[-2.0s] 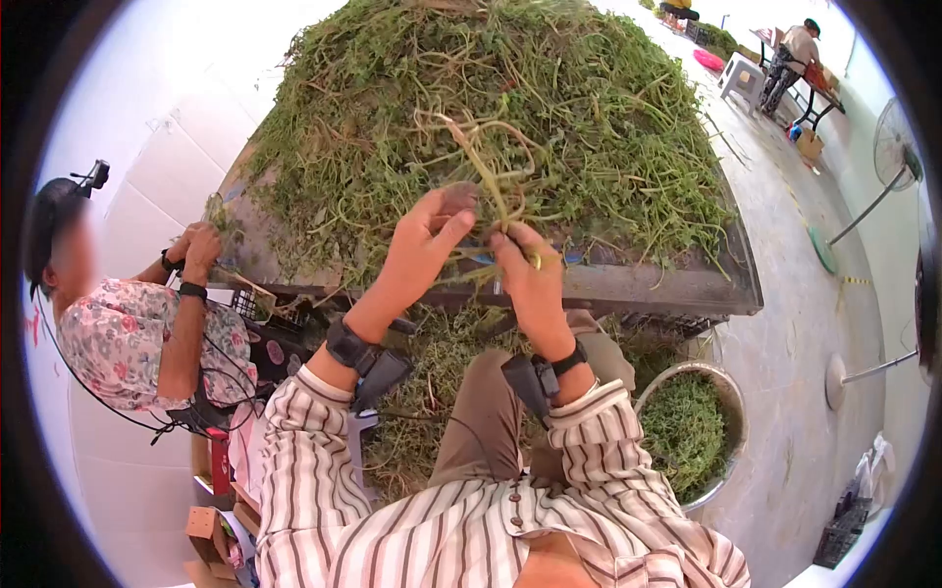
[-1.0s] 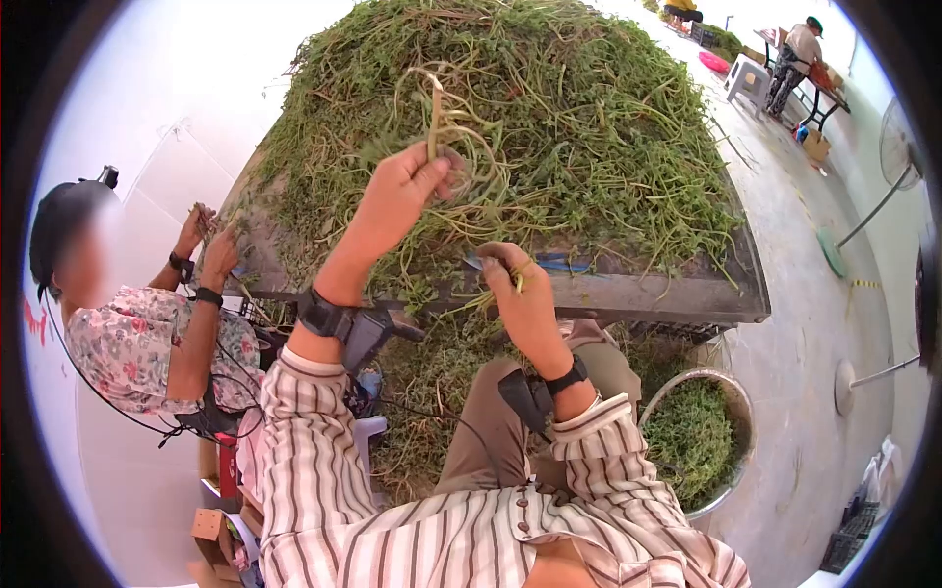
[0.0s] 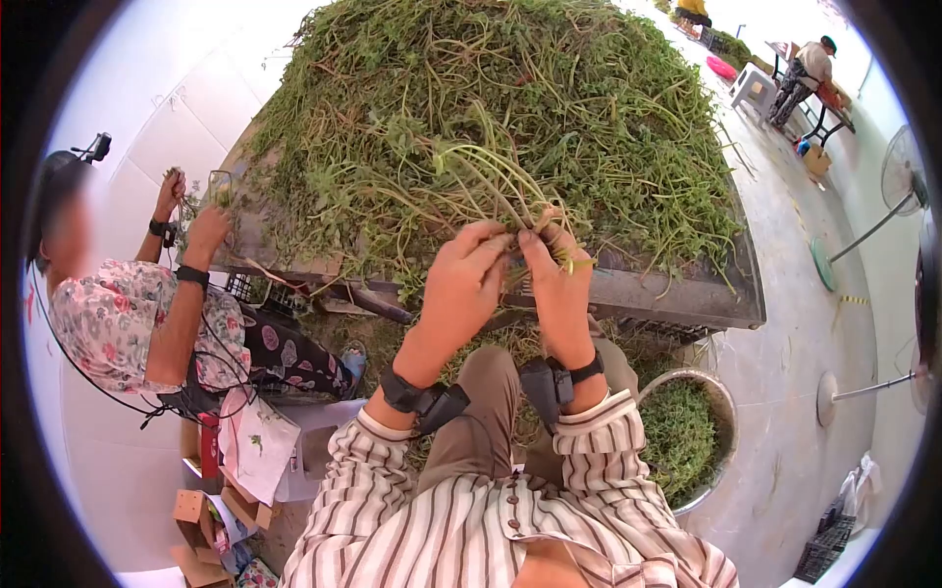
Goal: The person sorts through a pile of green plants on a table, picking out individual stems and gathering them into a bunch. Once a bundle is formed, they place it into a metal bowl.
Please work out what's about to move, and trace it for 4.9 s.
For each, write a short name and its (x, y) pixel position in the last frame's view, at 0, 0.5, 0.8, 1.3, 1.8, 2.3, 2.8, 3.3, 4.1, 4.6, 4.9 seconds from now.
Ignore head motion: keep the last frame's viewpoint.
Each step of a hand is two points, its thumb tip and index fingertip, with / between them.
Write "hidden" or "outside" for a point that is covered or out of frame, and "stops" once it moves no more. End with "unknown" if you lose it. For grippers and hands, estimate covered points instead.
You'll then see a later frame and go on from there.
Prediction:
bunch of green plant stems: (508, 206) (508, 214) (507, 226) (500, 208) (501, 205) (513, 223) (526, 227) (530, 212) (533, 200) (542, 207) (522, 231)
left hand: (498, 259)/(511, 234) (471, 211)/(530, 156) (485, 212)/(549, 191) (481, 196)/(483, 188) (446, 116)/(435, 110) (398, 81)/(390, 94) (485, 215)/(488, 201) (503, 223)/(507, 210) (502, 197)/(536, 148) (496, 178)/(516, 162) (474, 137)/(482, 132)
right hand: (529, 232)/(521, 231) (510, 245)/(509, 227) (506, 251)/(506, 233) (501, 237)/(503, 234) (507, 238)/(518, 250) (546, 206)/(533, 226) (583, 195)/(560, 207) (541, 203)/(532, 212) (535, 210)/(525, 221) (539, 210)/(529, 223) (546, 215)/(528, 234)

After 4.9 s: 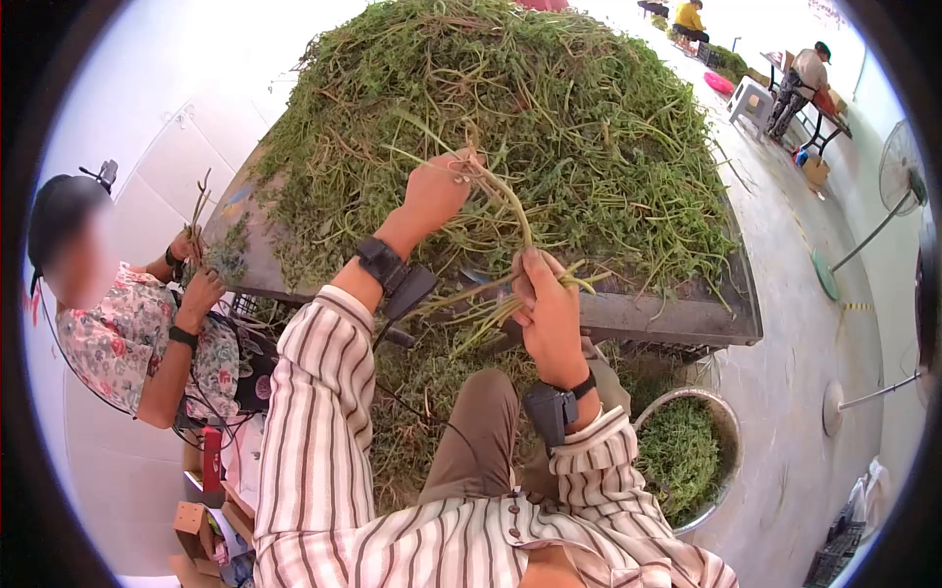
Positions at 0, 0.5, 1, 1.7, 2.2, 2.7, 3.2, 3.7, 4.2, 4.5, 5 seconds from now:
bunch of green plant stems: (515, 265) (546, 268) (531, 272) (438, 217) (322, 132) (355, 136) (488, 212) (520, 226) (520, 232) (516, 239) (525, 239)
left hand: (468, 170)/(476, 164) (460, 152)/(461, 156) (492, 271)/(501, 262) (440, 242)/(441, 231) (303, 85)/(327, 84) (363, 100)/(382, 97) (482, 203)/(494, 169) (475, 228)/(494, 201) (482, 240)/(502, 204) (475, 246)/(480, 220) (501, 256)/(499, 236)
right hand: (537, 251)/(520, 269) (572, 244)/(557, 260) (573, 247)/(554, 251) (528, 261)/(531, 271) (423, 359)/(429, 346) (498, 273)/(486, 276) (470, 232)/(484, 186) (560, 212)/(552, 215) (554, 215)/(534, 213) (562, 216)/(535, 215) (542, 222)/(513, 228)

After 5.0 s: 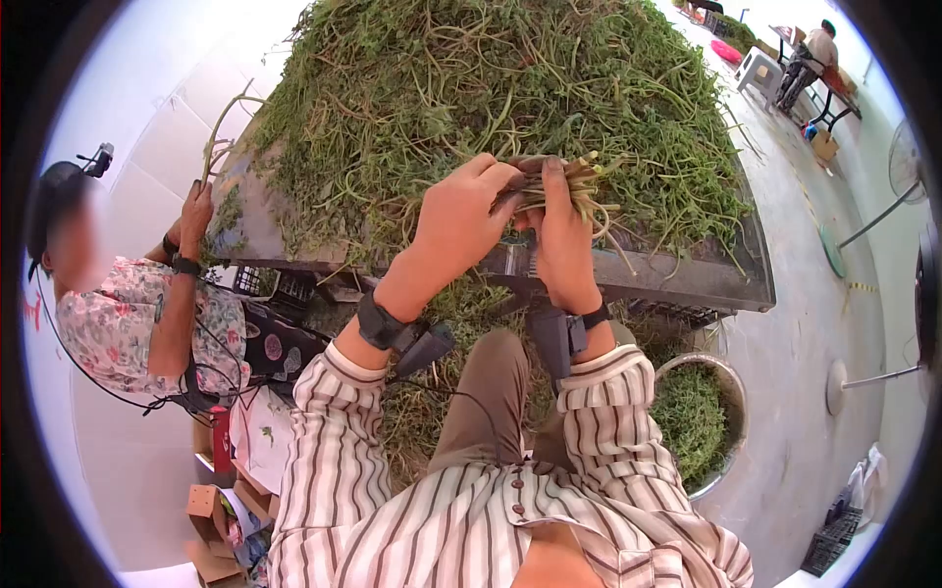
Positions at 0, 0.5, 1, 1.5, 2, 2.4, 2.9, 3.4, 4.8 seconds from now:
bunch of green plant stems: (537, 184) (532, 187) (527, 187) (527, 190) (525, 198) (521, 196) (520, 198) (504, 204) (526, 200)
left hand: (512, 201)/(510, 182) (501, 223)/(501, 206) (501, 189)/(505, 167) (426, 138)/(412, 137) (491, 184)/(486, 175) (425, 158)/(431, 138) (422, 174)/(423, 160) (380, 127)/(391, 134) (461, 169)/(446, 181)
right hand: (555, 166)/(525, 173) (577, 163)/(546, 173) (570, 163)/(539, 175) (587, 164)/(567, 173) (578, 168)/(552, 180) (586, 166)/(561, 182) (588, 167)/(562, 182) (562, 173)/(541, 187) (593, 174)/(571, 180)

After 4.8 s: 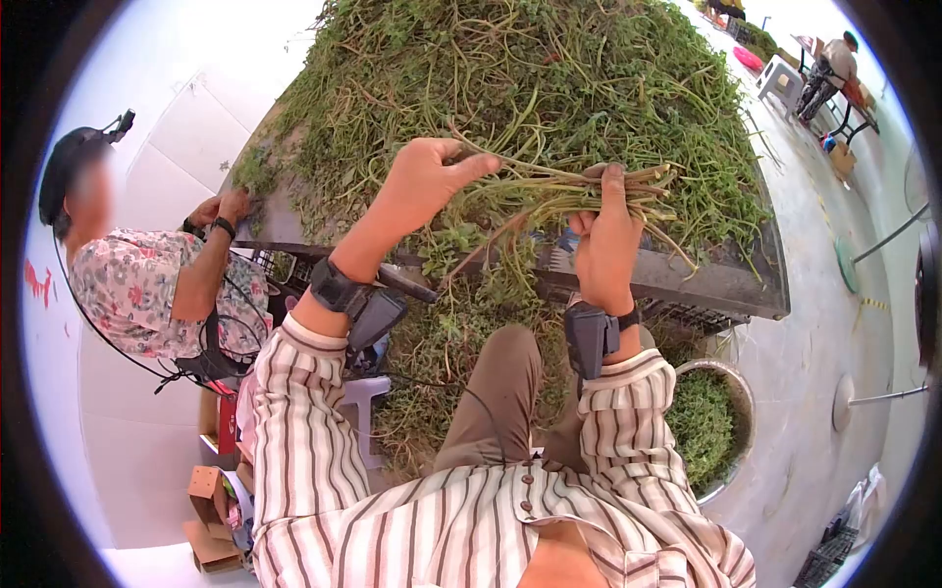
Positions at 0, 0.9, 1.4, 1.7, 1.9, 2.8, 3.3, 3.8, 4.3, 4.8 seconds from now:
bunch of green plant stems: (552, 191) (558, 191) (587, 184) (576, 189) (572, 191) (552, 190) (573, 193) (576, 186) (578, 188) (567, 193)
left hand: (489, 157)/(473, 169) (500, 181)/(507, 162) (381, 135)/(384, 135) (439, 136)/(440, 142) (504, 173)/(514, 153) (426, 144)/(429, 140) (346, 119)/(343, 121) (464, 128)/(469, 133) (526, 177)/(506, 172) (495, 170)/(496, 157)
right hand: (619, 169)/(596, 174) (617, 170)/(599, 175) (658, 174)/(640, 175) (643, 176)/(625, 177) (640, 175)/(621, 178) (608, 171)/(591, 178) (634, 173)/(617, 185) (641, 174)/(625, 176) (642, 173)/(622, 181) (627, 174)/(609, 182)

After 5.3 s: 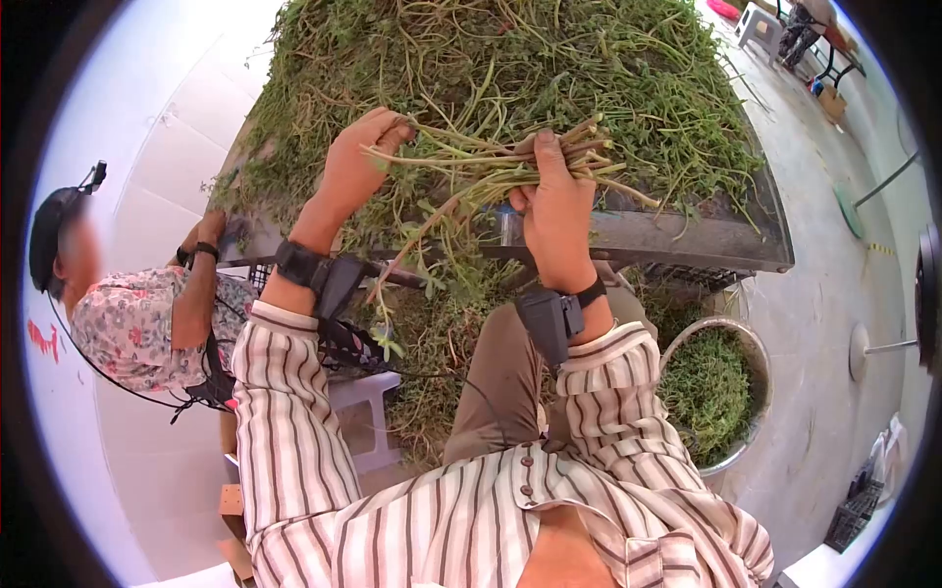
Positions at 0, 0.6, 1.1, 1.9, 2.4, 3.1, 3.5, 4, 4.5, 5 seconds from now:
bunch of green plant stems: (497, 162) (549, 153) (535, 155) (549, 155) (543, 157) (544, 153) (553, 152) (545, 154) (536, 157) (588, 143)
left hand: (403, 132)/(403, 129) (332, 112)/(344, 119) (494, 161)/(487, 146) (398, 147)/(406, 161) (488, 162)/(486, 162) (444, 130)/(450, 130) (436, 154)/(447, 164) (504, 193)/(494, 190) (473, 186)/(466, 180) (369, 180)/(363, 171)
right hand: (548, 133)/(535, 149) (615, 125)/(593, 139) (597, 130)/(579, 139) (619, 133)/(598, 138) (609, 131)/(589, 139) (613, 131)/(595, 136) (621, 132)/(603, 135) (611, 130)/(591, 138) (596, 131)/(578, 142) (644, 126)/(625, 133)

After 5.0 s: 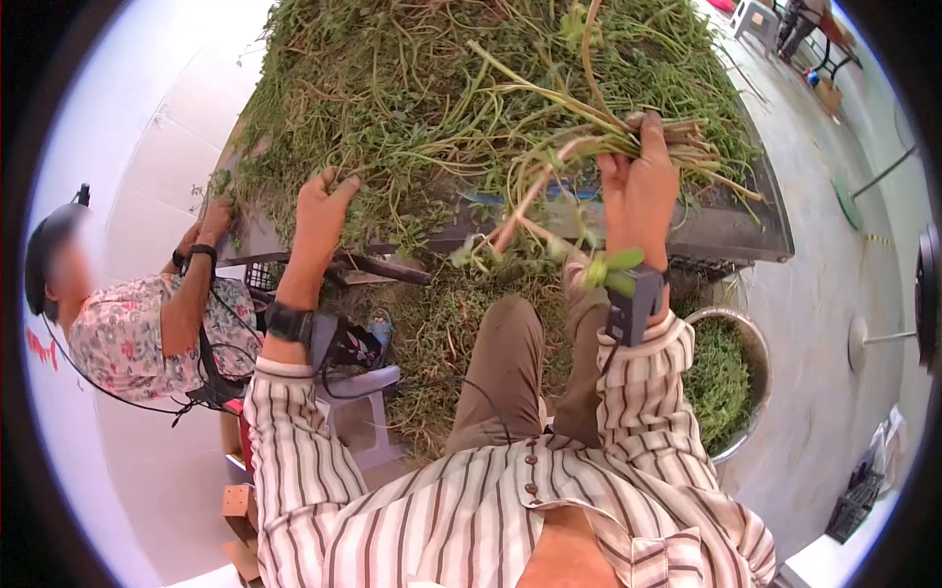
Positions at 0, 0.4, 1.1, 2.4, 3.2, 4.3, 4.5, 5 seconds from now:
bunch of green plant stems: (586, 135) (556, 142) (538, 148) (541, 149) (542, 153) (554, 147) (552, 148) (547, 152)
left hand: (360, 177)/(354, 168) (392, 190)/(402, 176) (467, 229)/(468, 205) (443, 200)/(452, 202) (411, 215)/(404, 214) (393, 203)/(403, 213) (456, 213)/(457, 199) (524, 210)/(514, 176)
right hand: (644, 117)/(624, 125) (628, 122)/(611, 125) (606, 124)/(590, 129) (612, 134)/(593, 144) (607, 131)/(591, 138) (626, 135)/(606, 142) (624, 135)/(603, 141) (610, 135)/(589, 141)

